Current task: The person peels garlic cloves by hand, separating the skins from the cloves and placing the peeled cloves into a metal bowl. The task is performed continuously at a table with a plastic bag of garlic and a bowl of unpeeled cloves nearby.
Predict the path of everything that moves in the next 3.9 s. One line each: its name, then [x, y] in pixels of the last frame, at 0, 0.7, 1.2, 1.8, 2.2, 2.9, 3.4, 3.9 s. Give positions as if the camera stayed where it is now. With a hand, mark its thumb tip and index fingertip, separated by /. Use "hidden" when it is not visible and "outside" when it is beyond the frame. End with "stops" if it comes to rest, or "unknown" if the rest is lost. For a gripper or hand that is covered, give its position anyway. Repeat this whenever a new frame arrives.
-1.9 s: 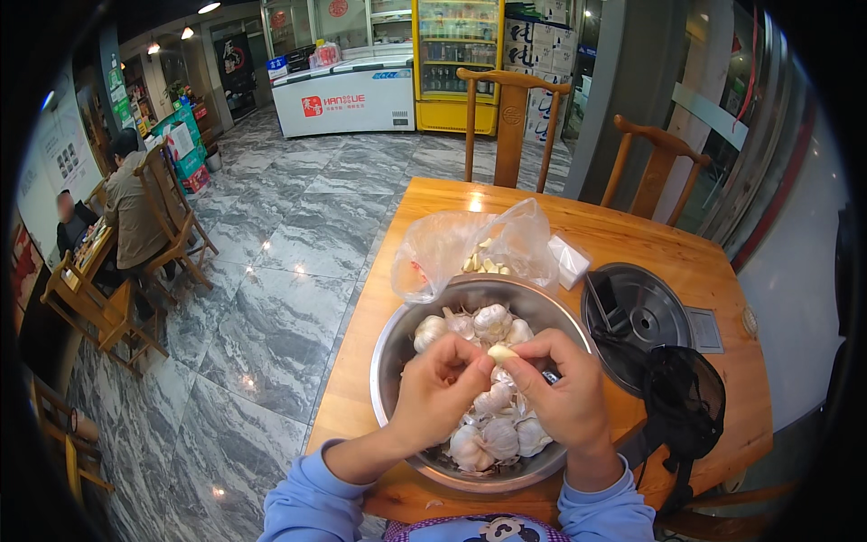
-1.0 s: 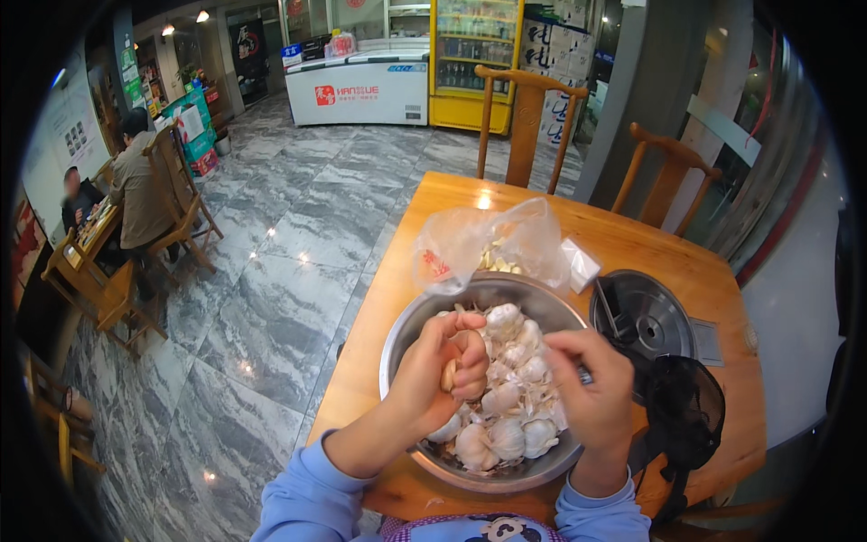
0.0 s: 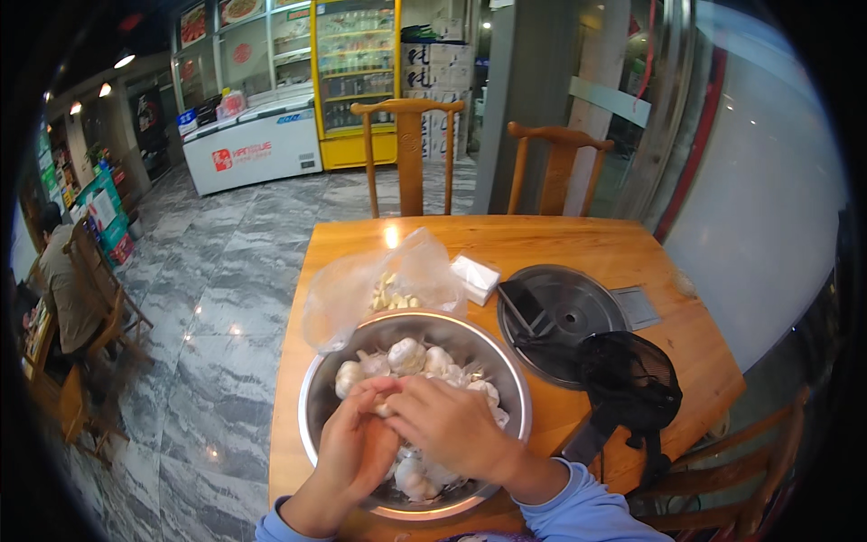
garlic clove: [385, 406] [402, 385] [402, 392] [399, 406] [402, 398] [397, 396] [391, 387] [405, 398]
small metal paring knife: hidden [454, 399] [454, 405] [443, 417] [441, 410] [442, 384] [426, 390] [421, 391]
left hand: [369, 389]/[392, 383] [394, 391]/[406, 375] [385, 387]/[398, 374] [385, 403]/[394, 389] [387, 393]/[397, 376] [378, 394]/[392, 382] [386, 393]/[394, 369] [407, 404]/[405, 387]
right hand: [392, 423]/[391, 406] [417, 401]/[419, 392] [413, 404]/[407, 396] [411, 416]/[413, 410] [414, 404]/[422, 400] [430, 405]/[435, 359] [426, 400]/[426, 392] [427, 387]/[418, 382]

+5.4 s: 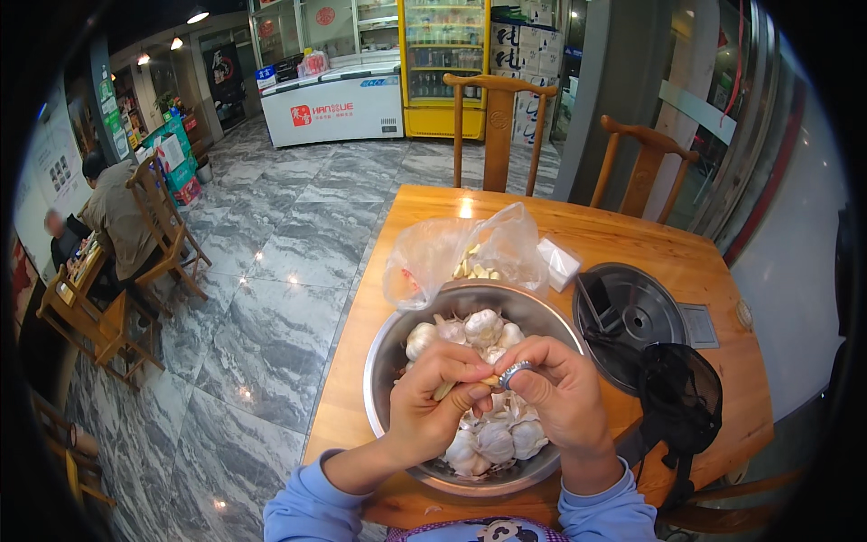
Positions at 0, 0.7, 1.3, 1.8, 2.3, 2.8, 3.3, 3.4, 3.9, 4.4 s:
garlic clove: [490, 381] [486, 383] [476, 374] [471, 373] [460, 357] [484, 373] [485, 374] [488, 377] [464, 361] [487, 374]
small metal paring knife: [513, 373] [524, 354] [507, 368] [499, 365] [548, 336] [506, 372] [510, 367] [512, 364] [538, 344] [517, 368]
left hand: [483, 387]/[487, 374] [486, 392]/[493, 373] [480, 387]/[476, 366] [476, 386]/[470, 367] [460, 370]/[456, 343] [476, 384]/[481, 364] [462, 376]/[484, 361] [468, 380]/[488, 368] [452, 355]/[475, 345] [472, 368]/[482, 357]
right hand: [518, 378]/[509, 372] [518, 362]/[524, 356] [501, 379]/[500, 368] [494, 380]/[492, 366] [537, 347]/[543, 337] [502, 380]/[502, 374] [507, 375]/[505, 366] [509, 370]/[512, 366] [523, 355]/[533, 349] [519, 376]/[513, 370]

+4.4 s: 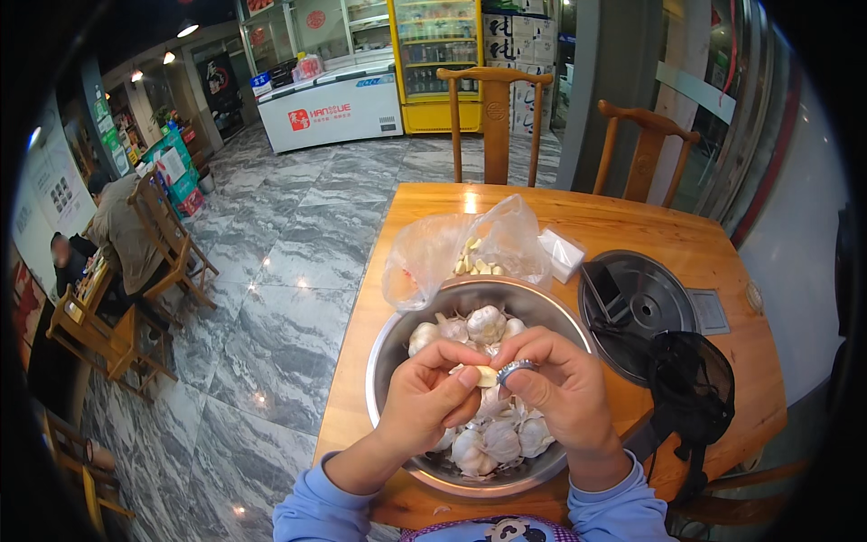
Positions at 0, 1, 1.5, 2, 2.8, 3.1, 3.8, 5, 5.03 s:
garlic clove: [485, 375] [484, 385] [479, 369] [481, 372] [479, 370] [495, 367] [486, 366] [489, 395] [490, 392]
small metal paring knife: [515, 369] [528, 357] [514, 374] [509, 376] [544, 349] [520, 365] [520, 366] hidden hidden
left hand: [470, 369]/[480, 357] [472, 379]/[485, 361] [470, 366]/[473, 349] [469, 372]/[472, 355] [464, 368]/[461, 358] [470, 372]/[466, 368] [471, 373]/[470, 351] [467, 384]/[466, 384] [468, 385]/[466, 385]
right hand: [516, 377]/[511, 371] [514, 370]/[523, 355] [504, 390]/[510, 372] [507, 386]/[504, 373] [526, 371]/[529, 343] [493, 379]/[496, 358] [496, 371]/[488, 361] [504, 404]/[509, 392] [507, 402]/[510, 390]

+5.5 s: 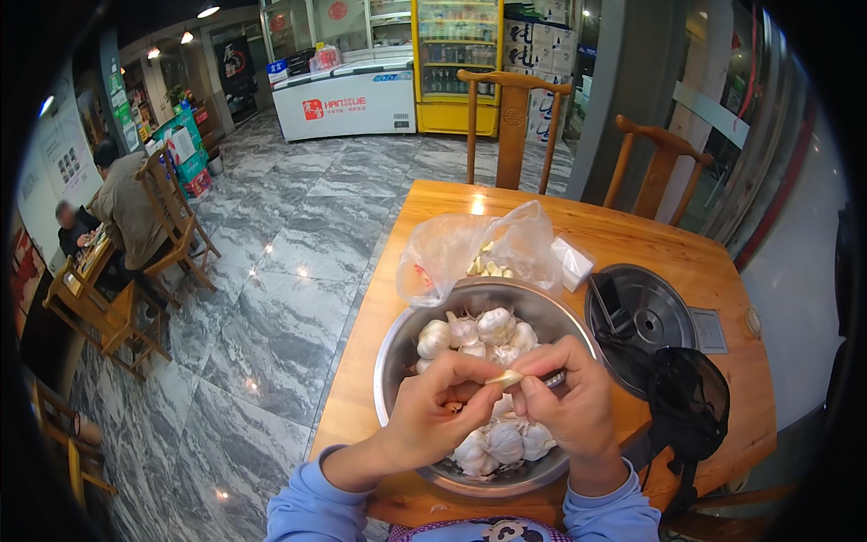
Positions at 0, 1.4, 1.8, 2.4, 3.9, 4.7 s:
garlic clove: [505, 379] [545, 369] hidden hidden hidden hidden
garlic clove: hidden [453, 400] [459, 391] [484, 379] [493, 364] [501, 359]
small metal paring knife: [551, 379] [584, 380] [629, 311] hidden hidden hidden
left hand: [494, 393]/[487, 372] [473, 354]/[485, 358] [457, 335]/[481, 348] [468, 347]/[496, 336] [488, 372]/[474, 366] [493, 362]/[494, 354]
right hand: [524, 379]/[531, 372] [546, 391]/[554, 371] [605, 302]/[610, 277] [487, 391]/[489, 371] [495, 378]/[505, 371] [503, 368]/[499, 351]

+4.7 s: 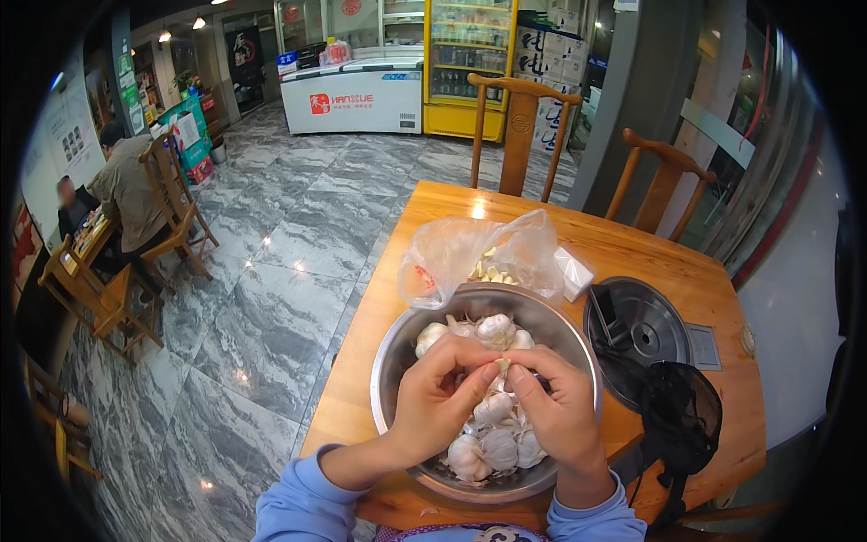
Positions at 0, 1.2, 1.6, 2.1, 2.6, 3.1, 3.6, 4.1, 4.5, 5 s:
garlic clove: [503, 366] [500, 372] [497, 381] [487, 363] [504, 392] [500, 389] [501, 383] [498, 366] [485, 352] [497, 366]
small metal paring knife: hidden [553, 381] [553, 384] [552, 387] [552, 391] [547, 391] [544, 385] [543, 382] [529, 387] [550, 377]
left hand: [495, 369]/[496, 360] [488, 364]/[493, 363] [491, 369]/[495, 368] [473, 353]/[481, 355] [494, 388]/[505, 381] [495, 386]/[498, 376] [493, 374]/[495, 370] [486, 360]/[506, 357] [472, 346]/[489, 340] [490, 367]/[489, 357]
right hand: [505, 375]/[501, 358] [511, 379]/[522, 366] [514, 391]/[523, 381] [514, 392]/[523, 377] [515, 397]/[515, 391] [510, 394]/[512, 387] [505, 386]/[508, 379] [507, 377]/[514, 368] [501, 384]/[507, 370] [510, 374]/[516, 363]

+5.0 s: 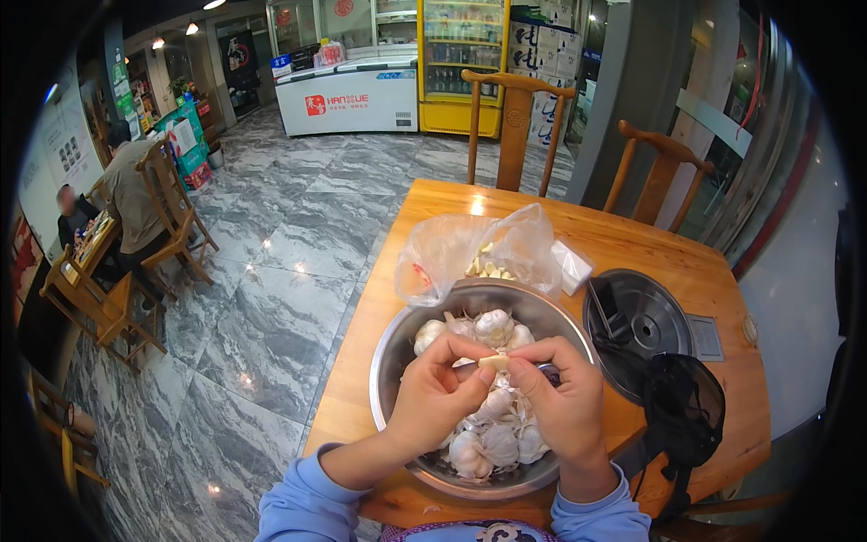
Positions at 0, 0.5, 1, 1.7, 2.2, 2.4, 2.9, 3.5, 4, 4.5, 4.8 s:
garlic clove: [493, 362] [495, 382] [500, 379] [501, 379] [504, 367] [510, 377] [513, 381] hidden hidden hidden hidden
small metal paring knife: [547, 371] [547, 376] [546, 380] [552, 374] [548, 375] [555, 376] [554, 377] [631, 325] [556, 347] [517, 367] [513, 359]
left hand: [486, 363]/[485, 353] [475, 365]/[481, 387] [480, 398]/[488, 378] [482, 380]/[475, 376] [487, 382]/[485, 365] [482, 388]/[497, 379] [493, 403]/[495, 393] [462, 360]/[464, 342] [485, 361]/[479, 322] [489, 357]/[478, 327] [478, 350]/[484, 341]
right hand: [507, 369]/[512, 358] [509, 390]/[514, 377] [518, 384]/[525, 378] [523, 378]/[530, 369] [512, 389]/[517, 363] [513, 390]/[528, 367] [515, 397]/[529, 371] [599, 322]/[619, 287] [544, 354]/[547, 333] [507, 378]/[513, 355] [504, 369]/[510, 346]

